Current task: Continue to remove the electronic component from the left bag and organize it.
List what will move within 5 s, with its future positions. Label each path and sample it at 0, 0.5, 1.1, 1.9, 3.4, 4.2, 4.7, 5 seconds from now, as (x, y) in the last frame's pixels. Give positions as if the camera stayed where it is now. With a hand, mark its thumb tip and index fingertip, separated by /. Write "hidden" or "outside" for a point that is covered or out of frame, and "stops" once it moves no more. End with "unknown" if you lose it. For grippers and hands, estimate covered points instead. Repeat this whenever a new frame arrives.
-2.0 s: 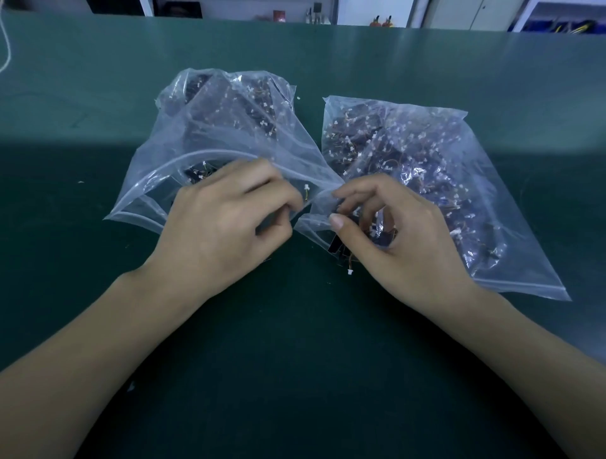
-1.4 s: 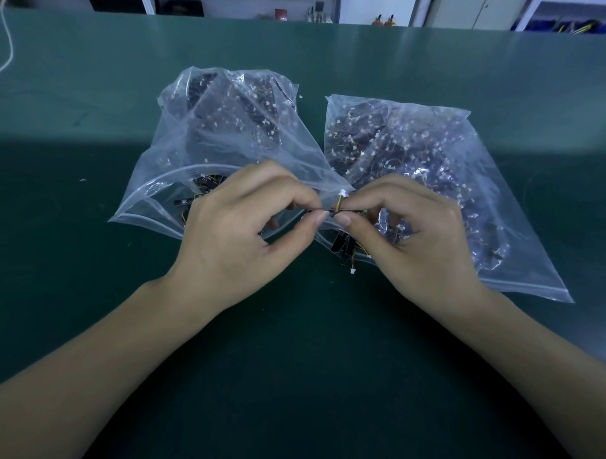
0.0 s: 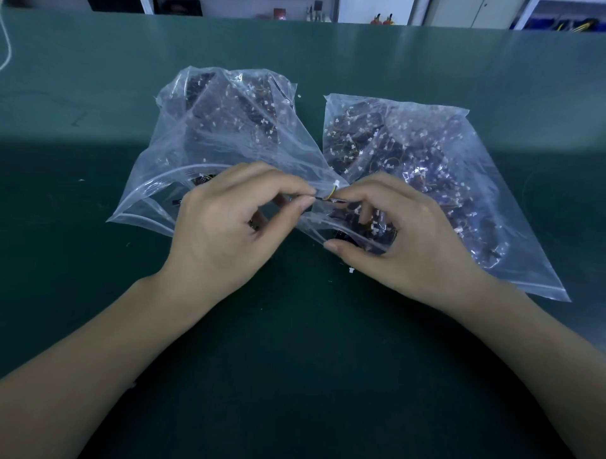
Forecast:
small black circuit strip with wired plug: (324, 199) (334, 223) hidden hidden hidden hidden hidden hidden
small black circuit strip with wired plug: hidden hidden hidden (256, 242) (326, 216) (324, 218) (325, 216) (323, 202)
left hand: (298, 194)/(300, 192) (312, 212)/(312, 213) (299, 213)/(285, 229) (262, 243)/(242, 243) (310, 214)/(299, 227) (305, 214)/(298, 233) (304, 210)/(303, 225) (299, 202)/(307, 195)
right hand: (332, 240)/(336, 206) (364, 213)/(358, 193) (357, 220)/(349, 207) (357, 223)/(346, 209) (337, 219)/(336, 221) (336, 220)/(335, 226) (336, 218)/(337, 225) (351, 243)/(341, 205)

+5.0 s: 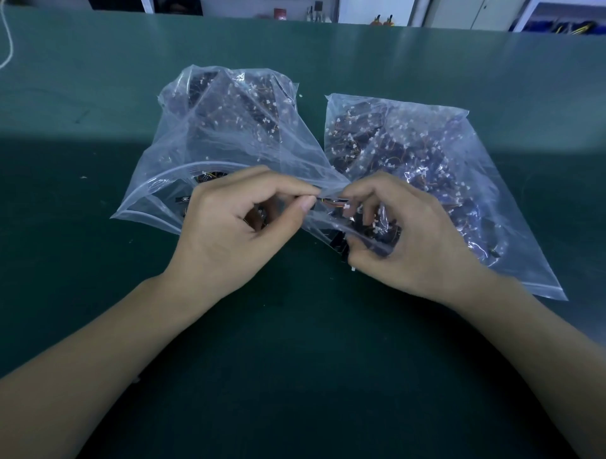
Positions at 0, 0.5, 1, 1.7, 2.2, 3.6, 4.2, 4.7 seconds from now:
small black circuit strip with wired plug: (325, 200) (336, 228) hidden hidden hidden hidden hidden hidden
small black circuit strip with wired plug: hidden hidden hidden hidden (270, 199) (325, 218) stops
left hand: (301, 199)/(310, 192) (313, 220)/(315, 225) (333, 234)/(336, 232) (282, 218)/(258, 218) (274, 194)/(268, 201) (319, 214)/(298, 215) (320, 215)/(297, 215) (318, 209)/(298, 211)
right hand: (352, 240)/(343, 204) (361, 212)/(358, 190) (352, 224)/(344, 203) (353, 224)/(345, 204) (338, 229)/(339, 212) (338, 219)/(342, 220) (338, 219)/(342, 219) (335, 224)/(341, 212)

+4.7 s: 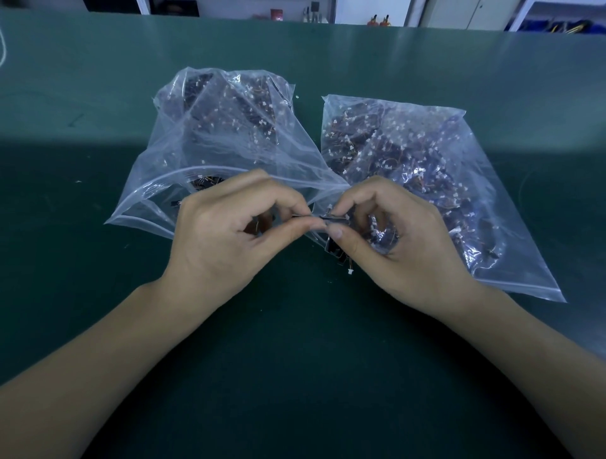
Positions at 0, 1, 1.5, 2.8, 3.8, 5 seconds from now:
small black circuit strip with wired plug: (321, 218) (340, 237) hidden hidden hidden hidden
small black circuit strip with wired plug: hidden hidden hidden (287, 207) (333, 211) (327, 212)
left hand: (314, 213)/(295, 214) (321, 216)/(317, 230) (323, 223)/(319, 231) (287, 200)/(276, 208) (317, 207)/(329, 209) (311, 213)/(303, 202)
right hand: (333, 227)/(338, 215) (358, 207)/(363, 203) (353, 218)/(351, 218) (339, 228)/(340, 211) (341, 214)/(333, 216) (339, 218)/(343, 222)

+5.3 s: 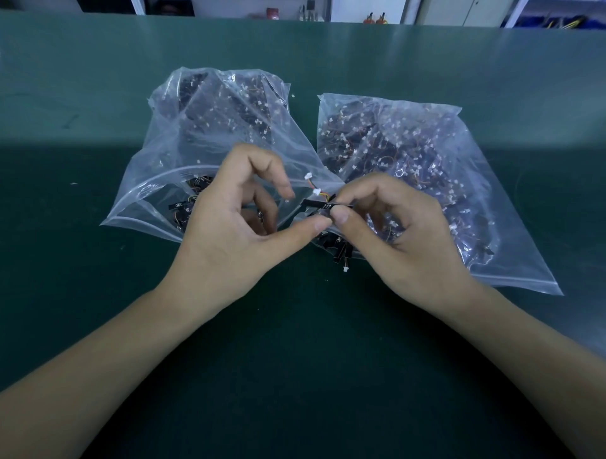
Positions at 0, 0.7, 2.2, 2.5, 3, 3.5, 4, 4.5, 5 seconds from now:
small black circuit strip with wired plug: (326, 205) (318, 215) (342, 193) (343, 197) (343, 195) (348, 191) (339, 197) (327, 213) (326, 218)
small black circuit strip with wired plug: (329, 201) (292, 191) (318, 207) (321, 211) (322, 211) (324, 211) (320, 215) hidden hidden
left hand: (322, 221)/(283, 187) (290, 194)/(281, 223) (315, 212)/(304, 207) (322, 216)/(310, 211) (320, 215)/(313, 214) (322, 216)/(313, 215) (320, 220)/(308, 220) (312, 213)/(308, 203) (311, 216)/(309, 211)
right hand: (336, 210)/(335, 214) (333, 222)/(336, 228) (340, 201)/(341, 197) (342, 202)/(346, 196) (341, 204)/(345, 197) (344, 197)/(350, 189) (337, 205)/(340, 202) (329, 221)/(331, 215) (359, 215)/(345, 197)

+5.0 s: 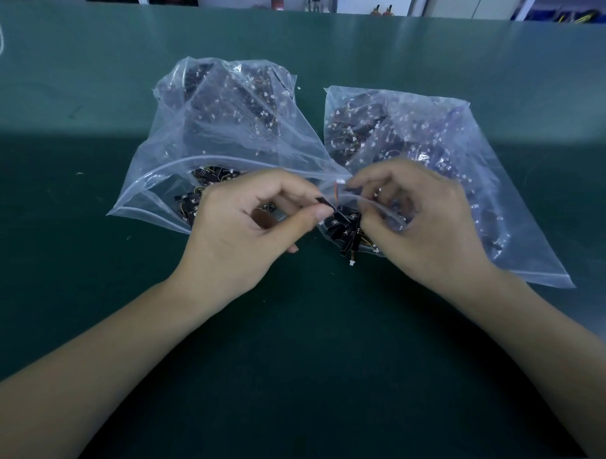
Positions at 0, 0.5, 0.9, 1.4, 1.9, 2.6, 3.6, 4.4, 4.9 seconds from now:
small black circuit strip with wired plug: (334, 210) (345, 218) hidden hidden hidden hidden hidden hidden hidden
small black circuit strip with wired plug: hidden hidden hidden (264, 244) (264, 244) hidden hidden (309, 248) (315, 228)
left hand: (319, 208)/(317, 203) (317, 210)/(324, 219) (355, 233)/(330, 227) (358, 233)/(366, 226) (339, 217)/(351, 225) (349, 241)/(345, 230) (282, 248)/(263, 239) (327, 263)/(303, 247) (306, 233)/(289, 215)
right hand: (367, 208)/(353, 190) (358, 197)/(356, 192) (352, 210)/(344, 206) (362, 208)/(358, 209) (362, 207)/(368, 210) (361, 203)/(352, 196) (339, 244)/(336, 218) (349, 217)/(333, 211) (328, 225)/(332, 220)

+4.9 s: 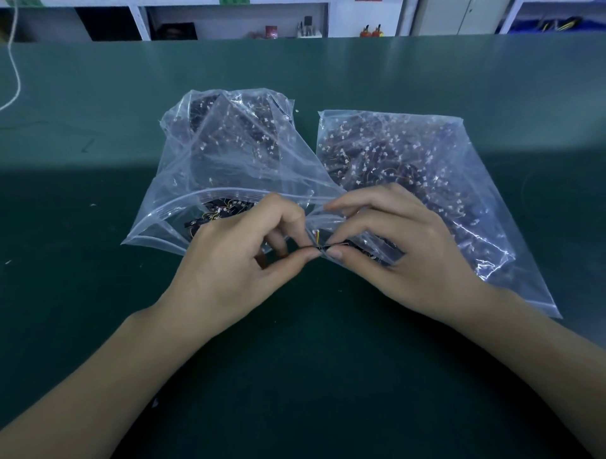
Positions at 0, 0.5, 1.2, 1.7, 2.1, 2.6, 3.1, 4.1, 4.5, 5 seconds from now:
small black circuit strip with wired plug: (321, 249) (325, 240) (328, 242) (338, 245) hidden hidden hidden hidden hidden hidden
small black circuit strip with wired plug: hidden hidden hidden hidden hidden hidden hidden (271, 228) (302, 215) (340, 231)
left hand: (313, 254)/(296, 237) (312, 240)/(303, 233) (312, 238)/(312, 226) (300, 229)/(323, 234) (304, 254)/(319, 254) (255, 220)/(259, 217) (260, 232)/(255, 233) (276, 236)/(267, 239) (282, 208)/(278, 214) (309, 230)/(315, 233)
right hand: (333, 244)/(337, 239) (336, 237)/(337, 234) (340, 236)/(339, 233) (364, 232)/(343, 208) (349, 232)/(336, 219) (358, 234)/(340, 220) (354, 237)/(338, 224) (353, 239)/(337, 226) (336, 242)/(334, 217) (344, 230)/(337, 230)

